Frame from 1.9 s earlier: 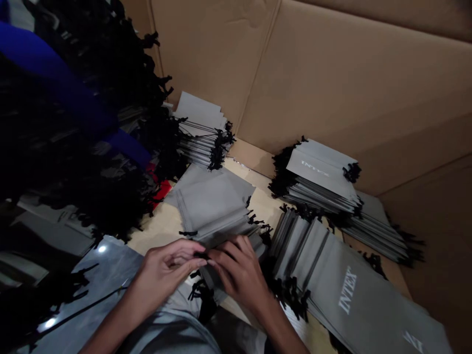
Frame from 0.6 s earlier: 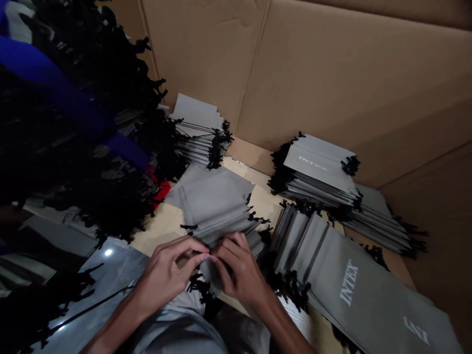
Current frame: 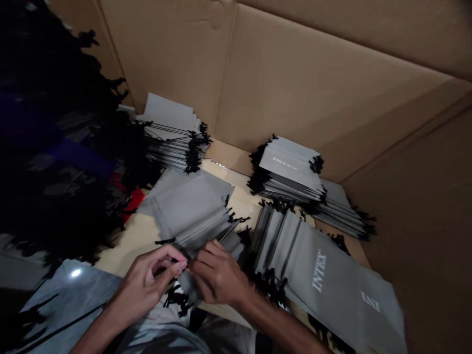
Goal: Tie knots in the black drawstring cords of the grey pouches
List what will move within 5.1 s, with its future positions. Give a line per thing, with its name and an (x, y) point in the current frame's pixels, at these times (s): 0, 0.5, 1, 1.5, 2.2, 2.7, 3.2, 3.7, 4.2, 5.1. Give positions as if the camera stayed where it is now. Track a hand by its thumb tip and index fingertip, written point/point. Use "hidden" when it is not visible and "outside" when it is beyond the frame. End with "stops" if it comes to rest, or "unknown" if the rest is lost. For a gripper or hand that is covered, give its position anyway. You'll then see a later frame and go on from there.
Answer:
left hand: (187, 262)/(184, 270) (184, 255)/(183, 256) (181, 258)/(182, 254) (177, 254)/(180, 250) (174, 283)/(182, 270) (170, 290)/(177, 273) (177, 284)/(184, 280) (174, 286)/(178, 295) (180, 279)/(186, 282) (177, 281)/(179, 291)
right hand: (192, 272)/(193, 276) (193, 271)/(185, 256) (202, 293)/(198, 282) (197, 288)/(197, 281) (201, 272)/(197, 265) (187, 284)/(187, 273) (188, 280)/(187, 275) (190, 293)/(196, 296) (192, 283)/(191, 278) (189, 292)/(194, 294)

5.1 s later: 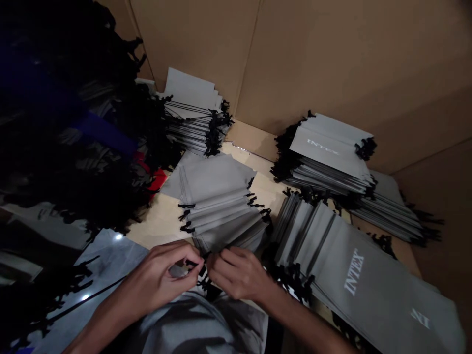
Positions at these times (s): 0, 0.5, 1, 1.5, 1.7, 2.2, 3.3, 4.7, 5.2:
stack of grey drawstring pouches: (220, 206) (220, 205) (218, 215) (220, 217) (219, 212) (219, 209) (217, 205) (217, 203) (217, 199)
left hand: (196, 260)/(197, 269) (197, 261)/(203, 259) (195, 250)/(195, 250) (196, 235)/(196, 237) (202, 246)/(199, 248) (204, 259)/(204, 244) (201, 232)/(205, 222) (205, 221)/(207, 214) (204, 223)/(207, 213)
right hand: (207, 271)/(211, 273) (212, 259)/(211, 256) (227, 265)/(221, 261) (228, 267)/(220, 260) (226, 258)/(220, 253) (222, 252)/(215, 245) (213, 243)/(209, 232) (208, 255)/(206, 240) (210, 229)/(205, 225)

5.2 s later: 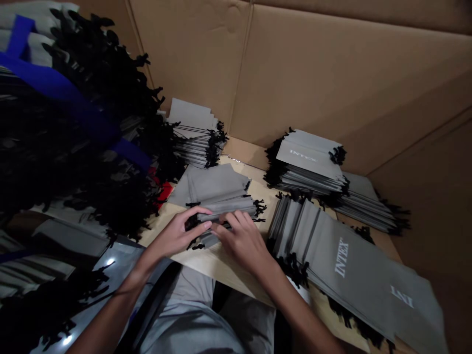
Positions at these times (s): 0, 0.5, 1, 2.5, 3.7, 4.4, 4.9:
left hand: (210, 223)/(212, 215) (210, 226)/(213, 217) (194, 255)/(205, 244) (204, 242)/(208, 246) (208, 242)/(207, 254) (211, 247)/(206, 262) (187, 237)/(196, 251)
right hand: (216, 229)/(211, 225) (207, 250)/(206, 243) (208, 241)/(205, 240) (209, 242)/(211, 246) (214, 242)/(212, 245) (215, 242)/(216, 249) (214, 241)/(209, 241)

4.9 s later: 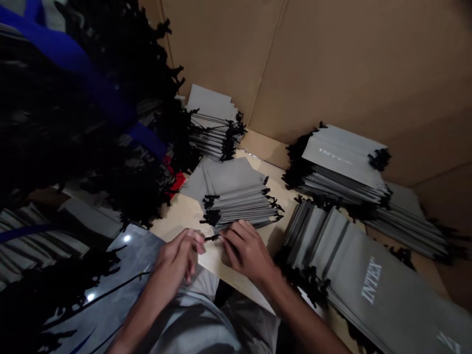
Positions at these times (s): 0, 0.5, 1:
stack of grey drawstring pouches: (236, 194) (236, 194) (234, 204)
grey pouch with black drawstring: (242, 226) (239, 238) (239, 238)
left hand: (197, 231)/(204, 246) (193, 235)/(197, 237) (219, 194)/(225, 190)
right hand: (223, 239)/(218, 238) (236, 273)/(223, 269) (253, 254)/(254, 239)

